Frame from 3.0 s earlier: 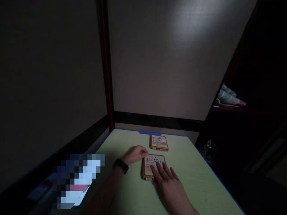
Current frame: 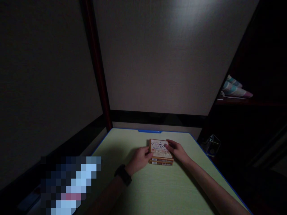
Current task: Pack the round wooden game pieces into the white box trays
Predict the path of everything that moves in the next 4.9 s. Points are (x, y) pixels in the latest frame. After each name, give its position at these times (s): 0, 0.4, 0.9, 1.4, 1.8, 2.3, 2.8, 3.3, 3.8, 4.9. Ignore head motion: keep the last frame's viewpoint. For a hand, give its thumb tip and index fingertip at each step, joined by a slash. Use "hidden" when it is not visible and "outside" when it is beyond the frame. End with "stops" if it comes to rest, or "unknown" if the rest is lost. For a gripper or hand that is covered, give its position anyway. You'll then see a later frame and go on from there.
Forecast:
orange-edged printed box lid: (161, 160) (161, 160) (160, 155) stops
left hand: (155, 155)/(157, 149) (155, 164)/(154, 143) (155, 159)/(155, 142) (140, 158)/(146, 152) (143, 160)/(142, 162) (141, 154)/(140, 157) (141, 153)/(140, 157) (141, 153)/(141, 156) (149, 153)/(149, 145) (153, 153)/(154, 144)
right hand: (163, 144)/(162, 140) (167, 165)/(167, 144) (166, 158)/(166, 142) (181, 157)/(178, 153) (177, 162)/(177, 163) (177, 159)/(178, 163) (178, 158)/(178, 163) (178, 155)/(178, 161) (175, 147)/(171, 145) (170, 151)/(167, 144)

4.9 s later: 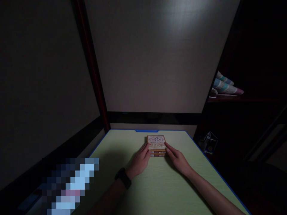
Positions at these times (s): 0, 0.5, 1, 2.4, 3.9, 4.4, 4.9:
orange-edged printed box lid: (157, 143) (157, 144) (157, 145) (151, 153) (130, 136) (165, 134) (180, 145)
white box tray: hidden hidden hidden hidden (132, 146) (130, 141) (129, 141)
left hand: (150, 151)/(151, 142) (150, 149)/(151, 143) (151, 151)/(151, 143) (148, 145)/(150, 143) (127, 134)/(135, 132) (120, 137)/(131, 133) (118, 137)/(129, 133)
right hand: (165, 148)/(163, 142) (165, 148)/(164, 146) (166, 150)/(169, 147) (159, 153)/(161, 142) (125, 151)/(123, 130) (162, 141)/(158, 128) (180, 155)/(171, 138)

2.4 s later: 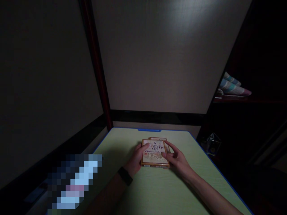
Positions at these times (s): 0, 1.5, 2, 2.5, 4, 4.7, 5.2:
orange-edged printed box lid: (155, 153) (133, 134) (168, 133) (183, 145) stops
white box tray: hidden (134, 145) (133, 140) (132, 139) (122, 138) (130, 136) (131, 136)
left hand: (151, 144)/(153, 143) (130, 133)/(138, 131) (123, 135)/(134, 132) (121, 135)/(132, 132) unknown
right hand: (162, 153)/(164, 142) (129, 149)/(126, 128) (165, 141)/(161, 128) (183, 156)/(174, 139) (124, 128)/(121, 126) unknown

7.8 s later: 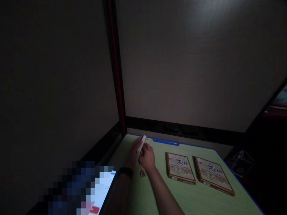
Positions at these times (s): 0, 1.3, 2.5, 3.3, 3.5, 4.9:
orange-edged printed box lid: (213, 174) (213, 174) (213, 174) (213, 174) (213, 174) (212, 166)
white box tray: hidden (136, 147) (126, 142) (147, 147) (158, 148) (206, 157)
bunch of round wooden game pieces: (143, 157) (142, 156) (143, 146) (141, 149) stops
right hand: (141, 151)/(139, 145) (139, 156)/(135, 156) (134, 155)/(133, 147) (156, 150)/(154, 147) (165, 150)/(163, 146) (205, 170)/(207, 162)

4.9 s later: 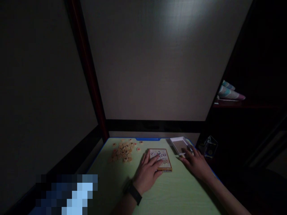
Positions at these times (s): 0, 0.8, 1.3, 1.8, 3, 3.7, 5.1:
orange-edged printed box lid: (160, 159) (158, 158) (167, 157) hidden (159, 142) (164, 144) (164, 146)
white box tray: hidden hidden (160, 171) (159, 162) (159, 162) (158, 162) (145, 160)
bunch of round wooden game pieces: hidden hidden hidden (160, 160) (160, 160) (159, 161) (146, 156)
left hand: (162, 173)/(164, 161) (160, 171)/(162, 159) (165, 172)/(164, 153) (161, 172)/(159, 157) (161, 171)/(155, 155) (161, 172)/(154, 155) (143, 149)/(149, 150)
right hand: (181, 157)/(183, 151) (167, 156)/(165, 152) (176, 156)/(175, 149) unknown

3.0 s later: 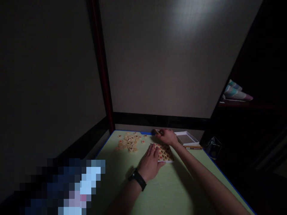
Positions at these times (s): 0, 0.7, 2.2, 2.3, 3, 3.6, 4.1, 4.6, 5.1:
white box tray: (162, 153) (162, 153) (149, 150) (148, 149) (130, 130) (134, 135) (131, 135) (128, 133) (121, 133)
bunch of round wooden game pieces: (164, 152) (162, 153) (151, 147) (149, 147) hidden hidden hidden hidden (129, 144)
left hand: (164, 162)/(158, 148) (164, 162)/(158, 147) (148, 140)/(153, 141) (147, 139)/(152, 138) (131, 128)/(129, 124) (135, 135)/(133, 130) (133, 135)/(130, 130) (127, 134)/(125, 129) (120, 134)/(118, 129)
right hand: (157, 135)/(160, 132) (163, 138)/(162, 137) (150, 145)/(151, 139) (148, 145)/(150, 138) (133, 126)/(127, 126) (136, 131)/(133, 133) (137, 131)/(134, 134) (140, 131)/(132, 135) (140, 132)/(132, 136)

